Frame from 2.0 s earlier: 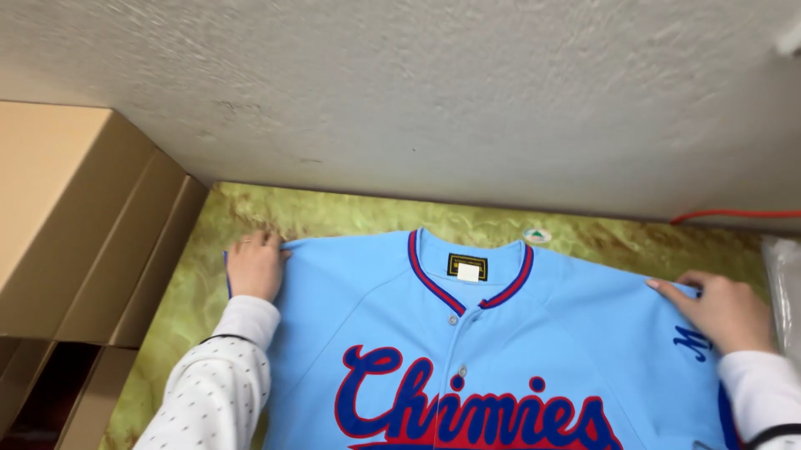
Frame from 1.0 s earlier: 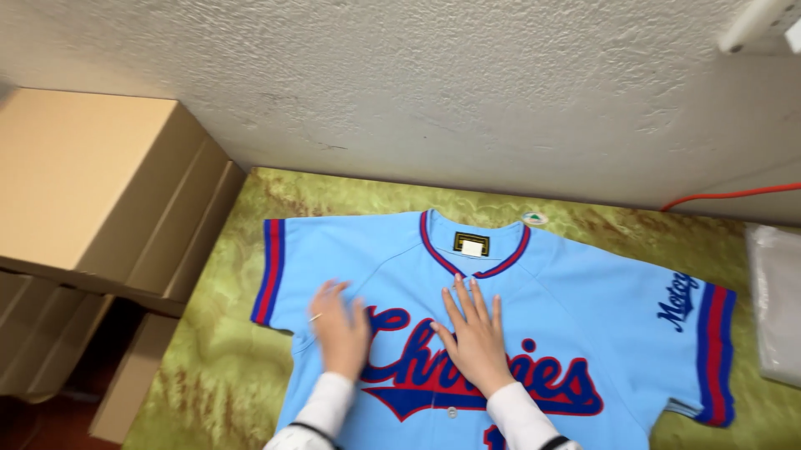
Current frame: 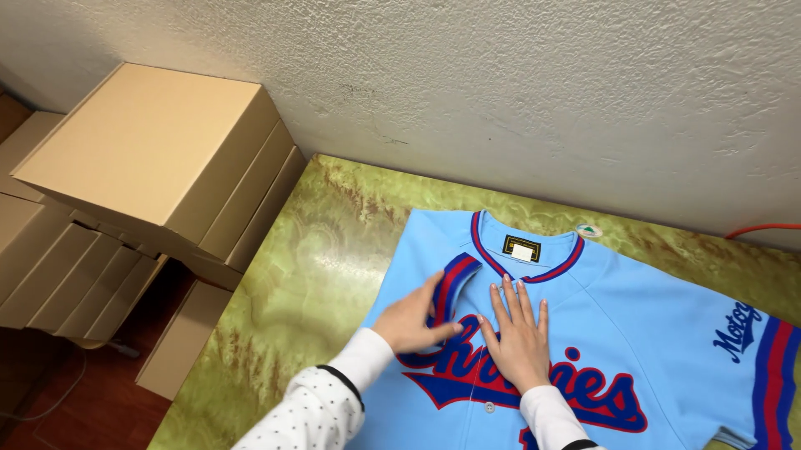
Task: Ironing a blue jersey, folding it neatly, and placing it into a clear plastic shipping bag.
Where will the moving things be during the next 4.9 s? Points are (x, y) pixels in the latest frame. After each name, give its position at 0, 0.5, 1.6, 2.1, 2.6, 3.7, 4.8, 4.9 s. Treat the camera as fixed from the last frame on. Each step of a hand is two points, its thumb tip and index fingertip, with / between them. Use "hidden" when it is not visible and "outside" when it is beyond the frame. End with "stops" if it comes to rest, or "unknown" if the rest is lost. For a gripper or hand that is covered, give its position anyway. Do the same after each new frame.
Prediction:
light blue baseball jersey: (513, 369) (511, 362) (501, 370) (499, 368) (500, 368) (503, 374) outside outside
left hand: (454, 325)/(441, 274) (473, 293)/(447, 241) (409, 309)/(403, 278) (458, 282)/(459, 250) (506, 293)/(499, 261) (399, 257)/(391, 252) outside outside
right hand: (479, 319)/(491, 283) (479, 317)/(491, 281) outside (719, 379)/(725, 380) (648, 365)/(655, 333) (718, 396)/(728, 377) outside outside

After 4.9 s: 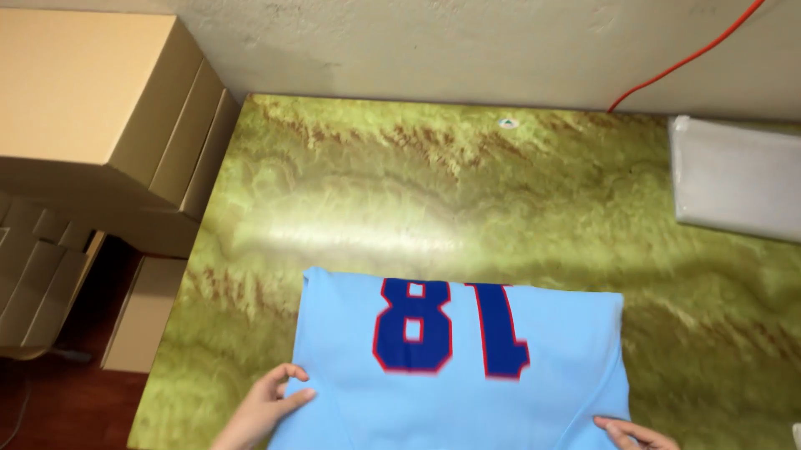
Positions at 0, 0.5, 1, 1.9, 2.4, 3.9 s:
light blue baseball jersey: (457, 369) (468, 396) (455, 405) (455, 374) (454, 375) (454, 408)
left hand: (308, 387)/(298, 380) (294, 411)/(312, 396) (307, 407)/(295, 401) (369, 297)/(347, 275) (385, 331)/(372, 297) (299, 364)/(298, 353)
right hand: (619, 426)/(606, 414) (642, 442)/(624, 433) (606, 434)/(612, 418) (512, 318)/(543, 290) (546, 317)/(567, 287) (617, 400)/(659, 385)

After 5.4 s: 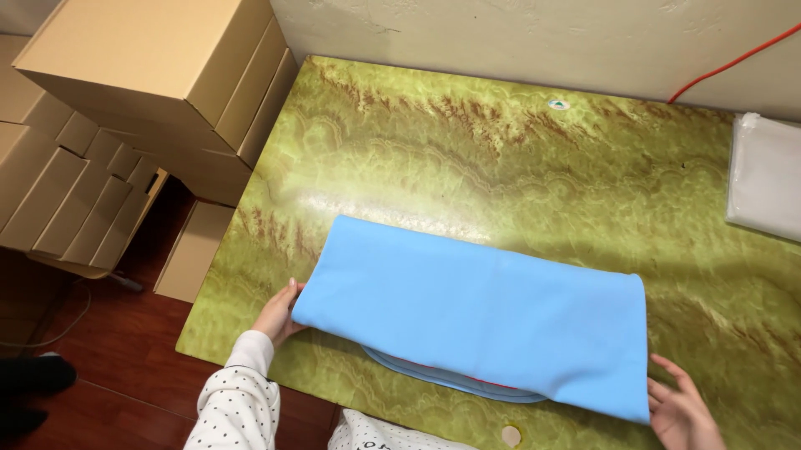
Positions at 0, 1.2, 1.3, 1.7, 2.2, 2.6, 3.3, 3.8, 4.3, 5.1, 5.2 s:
light blue baseball jersey: (482, 312) (468, 328) (467, 327) (470, 318) (472, 321) (473, 286) (454, 273) (463, 298) (550, 311) (456, 281) (458, 282)
left hand: (297, 279)/(313, 285) (419, 297)/(411, 260) (460, 298)/(459, 261) (396, 269)/(388, 239) (424, 376)/(415, 331) (369, 304)/(379, 265) (435, 309)/(424, 298) (403, 354)/(392, 314) (417, 389)/(395, 301) (385, 274)/(401, 287) (401, 285)/(405, 292)
right hand: (658, 388)/(643, 362) (512, 316)/(533, 285) (465, 304)/(478, 269) (572, 277)/(585, 253) (491, 367)/(492, 331) (564, 317)/(571, 296) (484, 249)/(499, 247) (550, 310)/(544, 284) (705, 304)/(716, 265) (488, 271)/(515, 254) (491, 278)/(511, 252)

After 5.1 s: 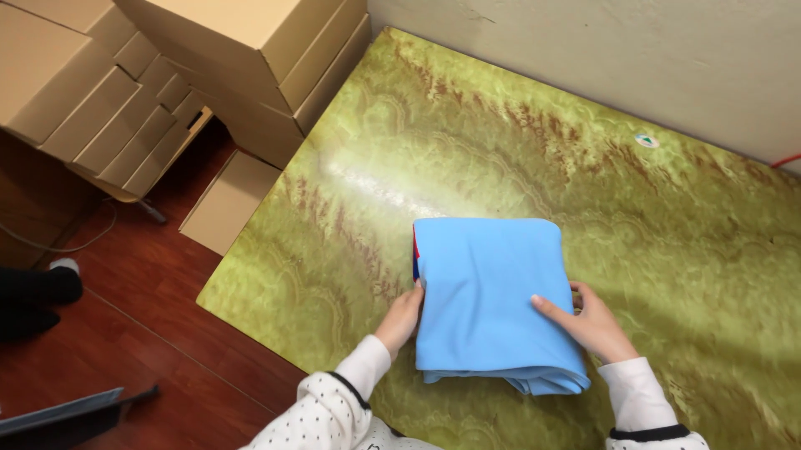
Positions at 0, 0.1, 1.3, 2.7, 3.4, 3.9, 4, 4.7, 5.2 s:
light blue baseball jersey: (494, 300) (496, 301) (511, 286) (492, 301) (485, 300) (343, 241) (336, 240) (357, 186) (357, 186)
left hand: (423, 275)/(432, 291) (435, 290)/(434, 296) (479, 320)/(471, 311) (490, 297)/(482, 254) (418, 339)/(407, 306) (276, 258)/(277, 242) (268, 245)/(267, 220) (539, 268)/(534, 229) (583, 256)/(576, 218)
right hand: (534, 300)/(562, 287) (535, 309)/(559, 284) (549, 273)/(550, 271) (494, 305)/(516, 263) (541, 330)/(564, 317) (379, 270)/(404, 256) (376, 273)/(404, 258) (719, 422)/(712, 413) outside

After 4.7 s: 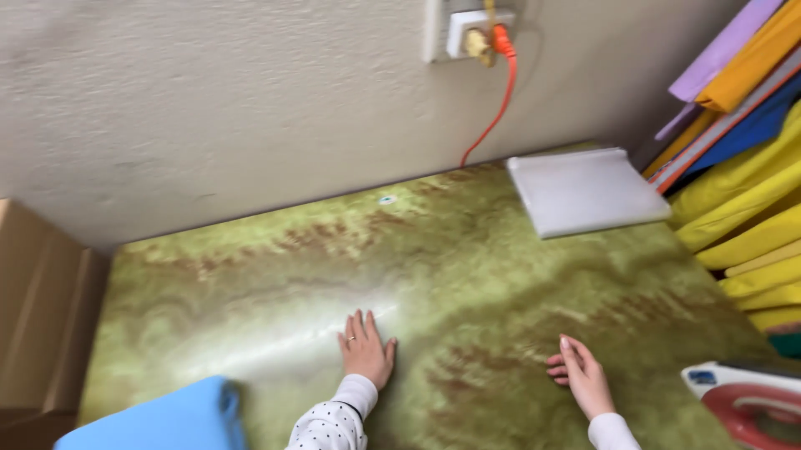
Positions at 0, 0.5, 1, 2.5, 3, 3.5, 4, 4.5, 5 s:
clear plastic shipping bag: hidden hidden hidden (601, 310) (544, 334) (496, 339) (428, 329) (412, 309) (405, 314)
stack of plastic bags: (586, 191) (586, 191) (586, 191) (572, 175) (562, 208) (544, 221) (567, 193) stops
left hand: (394, 338)/(368, 312) (412, 304)/(386, 283) (410, 301)/(388, 279) (563, 228)/(562, 224) (558, 325)/(550, 292) (491, 365)/(482, 331) (422, 352)/(414, 318) (402, 313)/(392, 291) outside/(374, 435)
right hand: (565, 344)/(560, 339) (544, 222)/(542, 222) (526, 193)/(526, 193) (594, 378)/(591, 388) (676, 374)/(666, 359) (541, 277)/(528, 248) (591, 229)/(578, 212) (520, 364)/(507, 344) (526, 406)/(516, 385)

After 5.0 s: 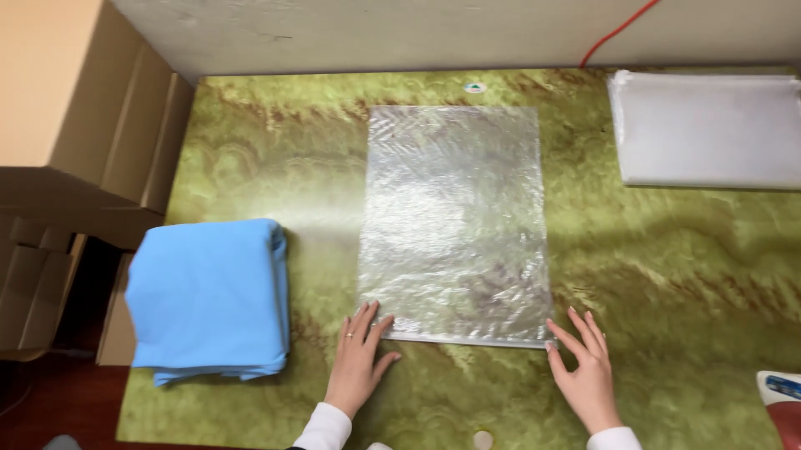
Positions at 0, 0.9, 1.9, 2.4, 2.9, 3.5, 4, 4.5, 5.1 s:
light blue baseball jersey: (208, 300) (208, 300) (218, 301) (304, 345) (487, 410) (528, 416) (508, 425) (473, 427) (500, 375)
clear plastic shipping bag: (454, 219) (438, 227) (421, 240) (421, 240) (435, 233) (354, 263) (370, 253) (354, 266) (370, 243)
left hand: (398, 353)/(391, 318) (363, 335)/(366, 329) (205, 442)/(215, 428) (168, 368)/(176, 353) (394, 291)/(396, 258) (399, 392)/(400, 339) (433, 342)/(427, 342) (415, 341)/(412, 339) (385, 373)/(381, 349)
right hand: (550, 346)/(549, 324) (455, 337)/(449, 327) (218, 279)/(259, 268) (324, 344)/(349, 307) (523, 434)/(526, 419) (570, 447)/(576, 425) outside/(549, 426) (517, 426)/(507, 410) (554, 383)/(540, 371)

